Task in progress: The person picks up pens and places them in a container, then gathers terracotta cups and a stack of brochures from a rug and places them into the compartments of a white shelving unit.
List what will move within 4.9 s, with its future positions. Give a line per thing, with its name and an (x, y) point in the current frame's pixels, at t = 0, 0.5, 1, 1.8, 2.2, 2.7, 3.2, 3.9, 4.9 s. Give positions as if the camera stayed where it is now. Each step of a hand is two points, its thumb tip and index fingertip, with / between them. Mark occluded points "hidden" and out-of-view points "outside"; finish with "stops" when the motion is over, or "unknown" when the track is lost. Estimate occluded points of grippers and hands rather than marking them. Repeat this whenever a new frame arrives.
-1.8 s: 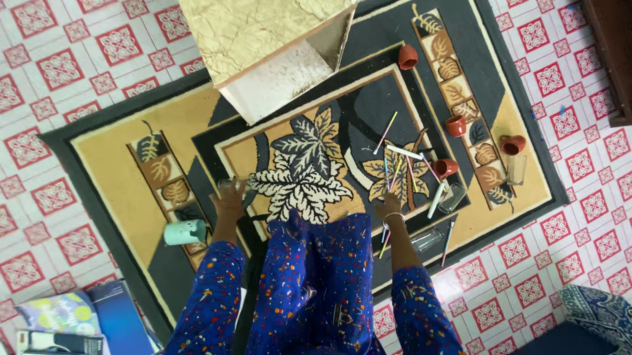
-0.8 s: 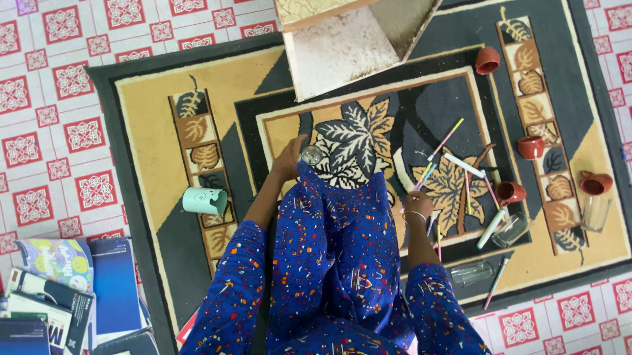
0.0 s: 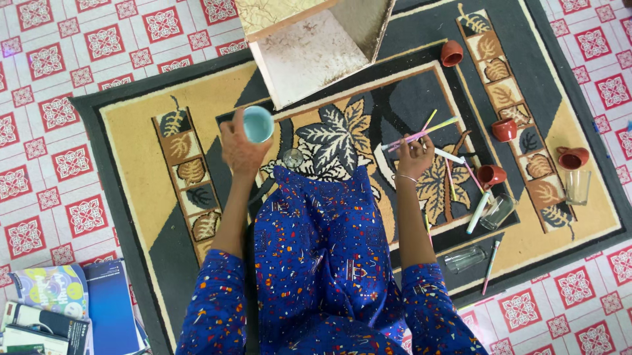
teal pen holder: (257, 125) (379, 146) (372, 172) (409, 184) (407, 193) (410, 194) stops
bunch of colorful pencils: (420, 135) (407, 140) (380, 170) (419, 176) (418, 189) stops
pair of yellow and pink pencils: hidden hidden (435, 244) (435, 244) (435, 244) (435, 244) (435, 242) (479, 205) (425, 194)
pink pencil with white cap: hidden hidden hidden (374, 219) (374, 219) (444, 199) (419, 181) hidden hidden
left hand: (272, 141)/(242, 110) (368, 165)/(383, 129) (370, 182)/(375, 157) (405, 200)/(414, 169) (401, 212)/(410, 178) (406, 210)/(408, 177) (407, 211)/(409, 182) (409, 212)/(411, 185) (409, 210)/(413, 185)
right hand: (401, 141)/(422, 134) (418, 155)/(419, 149) (385, 176)/(390, 170) (431, 195)/(434, 191) (415, 220)/(422, 219) (439, 198)/(444, 201) (422, 231)/(443, 228) (475, 200)/(478, 201) (450, 207)/(456, 203)

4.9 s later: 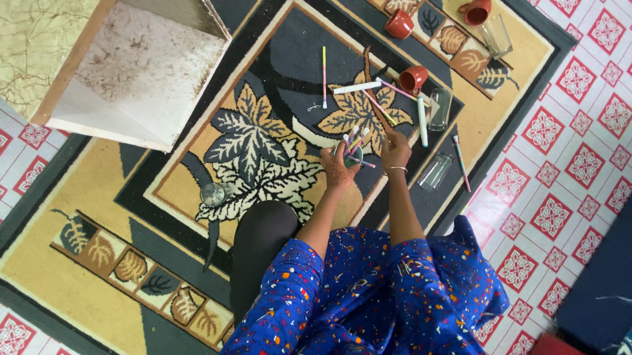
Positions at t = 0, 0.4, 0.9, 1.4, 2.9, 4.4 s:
teal pen holder: (351, 155) (348, 153) (352, 150) (351, 143) (355, 139) (325, 132)
yellow and pink pencil: (324, 77) (324, 77) (324, 77) (324, 77) (324, 77) (321, 120)
pink pencil: (397, 90) (397, 90) (397, 90) (397, 90) (360, 119) (333, 137)
orange and pink pencil: (380, 108) (371, 103) (418, 128) (358, 133) hidden hidden
bunch of colorful pencils: (354, 140) (354, 137) (359, 132) (349, 126) hidden hidden
left hand: (356, 168)/(344, 141) (358, 165)/(346, 139) (362, 159)/(346, 132) (359, 156)/(345, 131) (363, 149)/(348, 121) (336, 145)/(313, 122)
right hand: (392, 138)/(395, 132) (369, 125)/(369, 107) (401, 132)/(422, 127) (390, 134)/(390, 126) (374, 108)/(363, 111) (361, 111)/(362, 95)

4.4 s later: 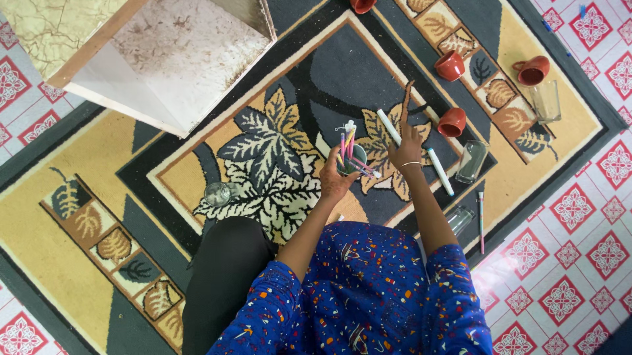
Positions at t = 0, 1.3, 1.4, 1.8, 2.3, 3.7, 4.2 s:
teal pen holder: (352, 159) (372, 171) (369, 168) (342, 162) (358, 168) (365, 178) (279, 193)
white marker: (389, 127) (380, 161) (376, 157) (346, 152) (362, 161) (366, 176) (276, 188)
white marker with blue end: (440, 172) (425, 157) (416, 164) (333, 163) (348, 165) (360, 172) (264, 191)
grey and pink pencil: (481, 222) (481, 222) (481, 222) (481, 222) (481, 222) (480, 235) (471, 236)
left hand: (360, 175)/(342, 146) (382, 184)/(364, 153) (377, 178)/(360, 150) (355, 173)/(335, 148) (367, 182)/(350, 155) (376, 194)/(361, 168) (296, 206)/(271, 191)
right hand: (393, 145)/(398, 129) (435, 153)/(446, 144) (427, 159)/(440, 149) (340, 235)/(333, 230) (394, 193)/(394, 191) (455, 189)/(456, 188) (441, 204)/(443, 202)

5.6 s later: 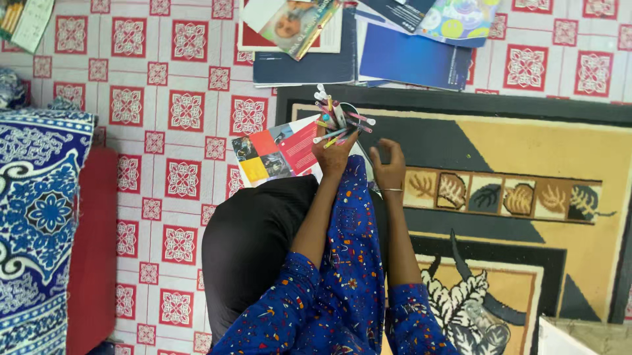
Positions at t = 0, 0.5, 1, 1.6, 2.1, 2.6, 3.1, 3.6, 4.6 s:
teal pen holder: (342, 120) (339, 124) (400, 96) hidden hidden hidden hidden hidden hidden
red and white brochure: (306, 146) (306, 146) (416, 138) (408, 149) stops
left hand: (359, 132)/(334, 113) (356, 139)/(332, 118) (416, 117)/(391, 75) unknown
right hand: (381, 149)/(385, 145) (360, 161)/(369, 157) (410, 144)/(451, 108) unknown

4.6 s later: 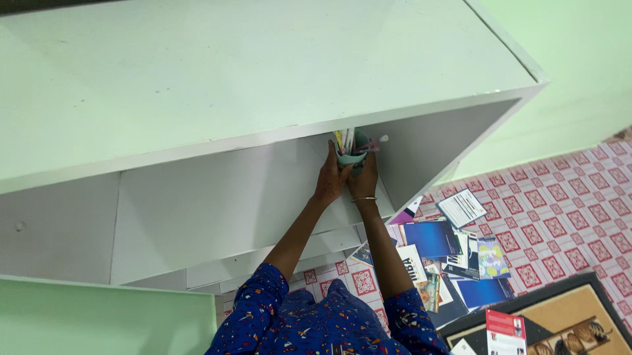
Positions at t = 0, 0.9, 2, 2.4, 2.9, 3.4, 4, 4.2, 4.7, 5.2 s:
left hand: (351, 166)/(329, 142) (361, 210)/(344, 187) outside outside outside outside outside outside outside outside
right hand: (341, 162)/(368, 141) (381, 255)/(398, 227) outside outside outside outside outside outside outside outside

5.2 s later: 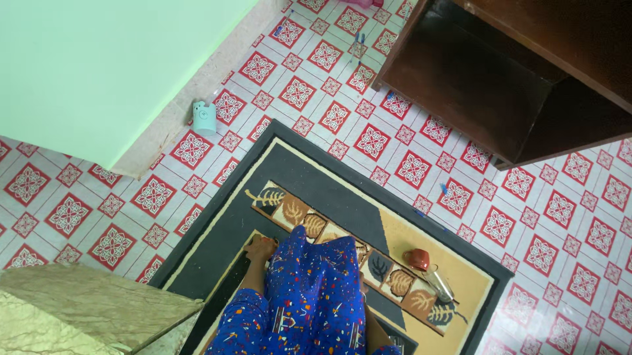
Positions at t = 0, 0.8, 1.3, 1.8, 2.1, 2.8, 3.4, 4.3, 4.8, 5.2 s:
terracotta cup: (256, 244) (308, 181) (329, 206) (331, 209) (335, 220) (365, 210) (369, 215) (407, 165) (470, 73) outside
terracotta cup: (346, 251) (338, 212) (341, 211) (369, 203) (365, 213) (376, 225) (379, 229) (405, 198) (451, 144) outside
terracotta cup: (417, 259) (417, 259) (417, 259) (417, 259) (417, 259) (417, 259) (415, 254) (542, 191) outside outside
left hand: (276, 236)/(255, 230) (315, 183)/(307, 176) (331, 202)/(324, 199) (336, 218)/(329, 204) (341, 231)/(333, 207) (359, 204)/(373, 208) (367, 208)/(380, 215) (416, 117)/(465, 157) outside/(528, 38) outside
right hand: (350, 265)/(361, 250) (339, 218)/(333, 204) (340, 221)/(339, 203) (361, 215)/(377, 195) (357, 225)/(376, 208) (373, 237)/(386, 221) (408, 260)/(432, 249) (557, 210)/outside unknown

